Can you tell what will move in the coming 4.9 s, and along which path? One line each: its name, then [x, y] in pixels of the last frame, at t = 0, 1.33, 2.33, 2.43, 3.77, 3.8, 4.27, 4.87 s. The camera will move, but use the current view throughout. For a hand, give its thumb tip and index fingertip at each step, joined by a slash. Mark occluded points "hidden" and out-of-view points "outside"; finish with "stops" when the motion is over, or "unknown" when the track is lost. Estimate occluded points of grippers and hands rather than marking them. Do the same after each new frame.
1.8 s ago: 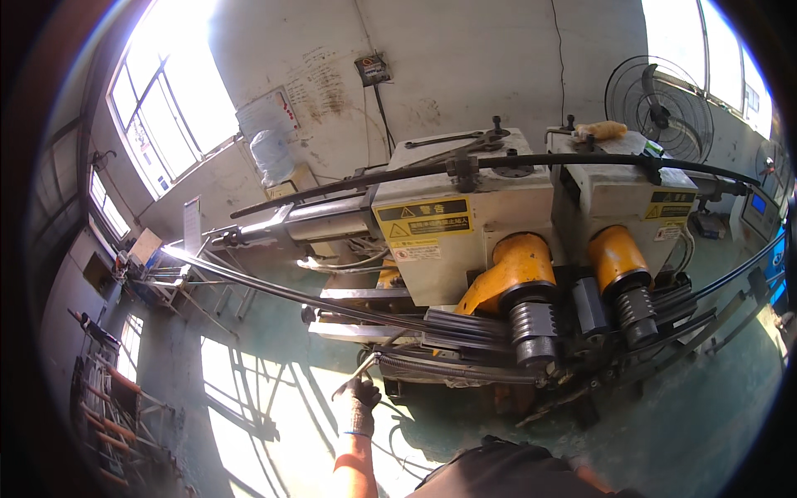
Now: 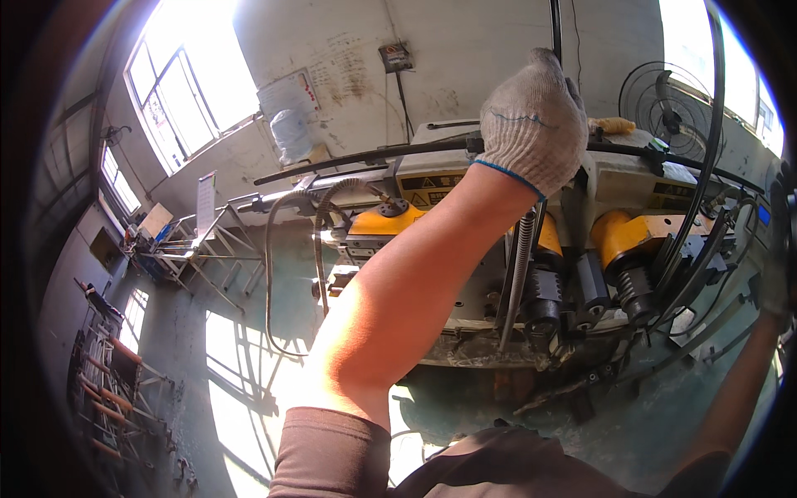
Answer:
dark U-shaped bent metal tube: [590, 331] [542, 328] [540, 320] [535, 320] [528, 399] [524, 400] outside outside
dark U-shaped bent metal tube: [590, 326] [543, 323] [540, 314] [535, 314] [536, 394] [532, 394] outside outside
left hand: [564, 94]/[546, 88] [529, 97]/[511, 96] [518, 97]/[506, 98] [521, 97]/[509, 99] [216, 443]/[207, 424] [214, 465]/[208, 443] outside unknown

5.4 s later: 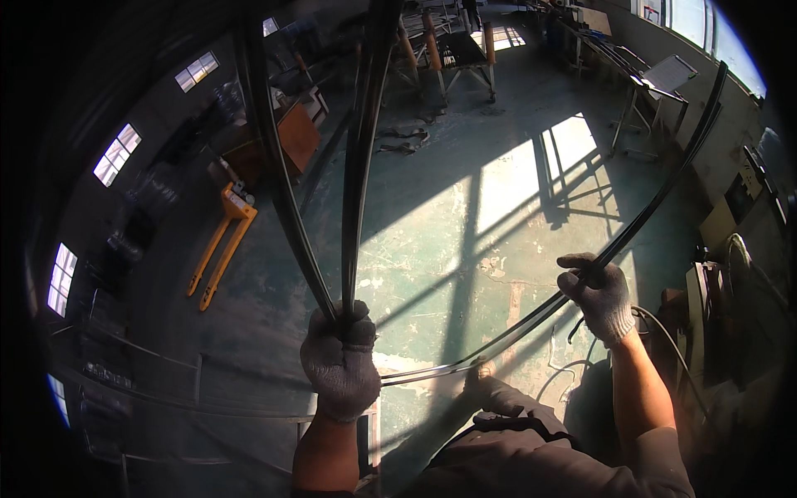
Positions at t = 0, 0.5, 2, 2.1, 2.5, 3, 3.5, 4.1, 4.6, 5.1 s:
dark U-shaped bent metal tube: [426, 375] [315, 233] [301, 145] stops
dark U-shaped bent metal tube: [426, 370] [315, 230] [301, 145] stops
left hand: [359, 324]/[350, 306] [270, 225]/[270, 228] [283, 163]/[282, 165] [283, 163]/[282, 165] [287, 156]/[288, 158] stops
right hand: [563, 280]/[562, 267] [385, 176]/[391, 182] [315, 129]/[318, 130] [315, 129]/[318, 131] [318, 137]/[320, 138] [330, 133]/[331, 135] [280, 125]/[282, 124] [269, 131]/[268, 129] [273, 127]/[273, 125] [318, 128]/[316, 124]

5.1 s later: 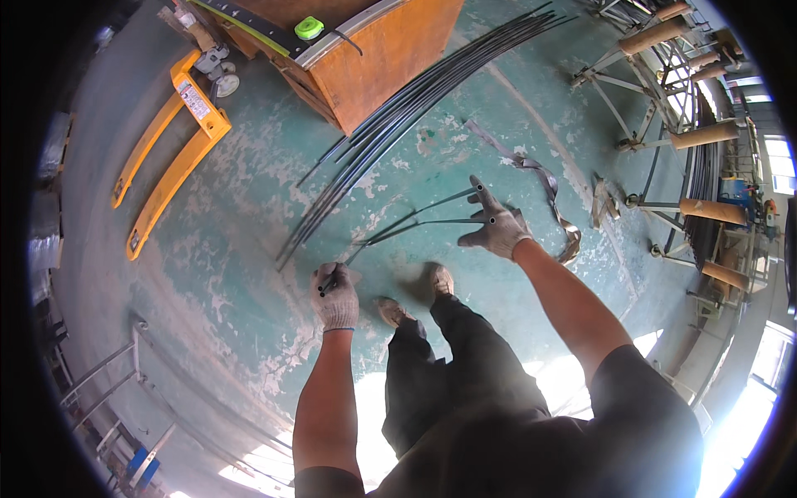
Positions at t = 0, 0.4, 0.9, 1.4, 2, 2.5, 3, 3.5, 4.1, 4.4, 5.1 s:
dark U-shaped bent metal tube: [392, 233] [398, 235] [405, 238] [404, 241] [402, 243] [403, 244] [400, 244] [402, 242] [405, 245] [403, 249] [400, 251]
dark U-shaped bent metal tube: [391, 227] [397, 231] [403, 235] [403, 238] [401, 240] [402, 240] [399, 241] [401, 239] [404, 242] [402, 245] [400, 249]
left hand: [339, 266]/[338, 270] [338, 269]/[338, 273] [334, 274]/[334, 278] [330, 286]/[332, 290] [332, 292]/[330, 291] [335, 294]/[332, 289] [329, 291]/[326, 288] [329, 293]/[326, 289] [329, 296]/[327, 292] [332, 298]/[328, 293] [342, 306]/[339, 299]
right hand: [465, 235]/[470, 181] [458, 229]/[458, 225] [459, 236]/[462, 232] [458, 243]/[456, 239] [455, 246]/[457, 243] [456, 243]/[457, 242] [458, 243]/[456, 238] [456, 242]/[455, 239] [465, 251]/[465, 246] [477, 249]/[480, 247] [502, 190]/[509, 195]

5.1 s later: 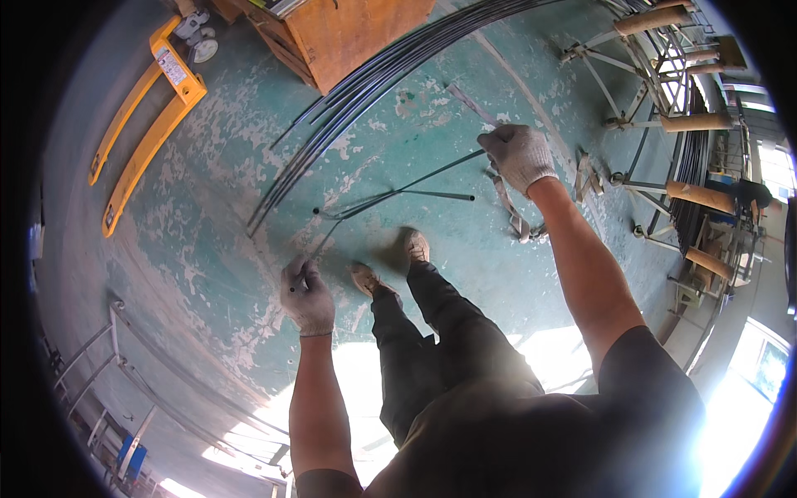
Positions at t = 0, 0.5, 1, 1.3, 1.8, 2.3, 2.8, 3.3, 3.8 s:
dark U-shaped bent metal tube: [370, 205] [365, 208] [369, 209] [367, 211] [357, 217] [364, 212] [364, 213] [361, 212] [373, 207]
dark U-shaped bent metal tube: [369, 202] [352, 163] [360, 208] [364, 208] [356, 213] [362, 209] [363, 211] [360, 208] [371, 203]
left hand: [307, 265]/[304, 257] [314, 275]/[313, 268] [322, 278]/[314, 267] [325, 284]/[318, 275] [324, 277]/[321, 272] [322, 280]/[318, 275] [318, 275]/[316, 273] [312, 271]/[310, 269] [303, 268]/[302, 266]
right hand: [482, 140]/[490, 148] [455, 141]/[465, 148] [325, 290]/[322, 273] [323, 307]/[322, 296] [457, 194]/[465, 190] [460, 207]/[467, 208] [455, 213]/[466, 210] [444, 212]/[448, 203] [444, 201]/[442, 197]

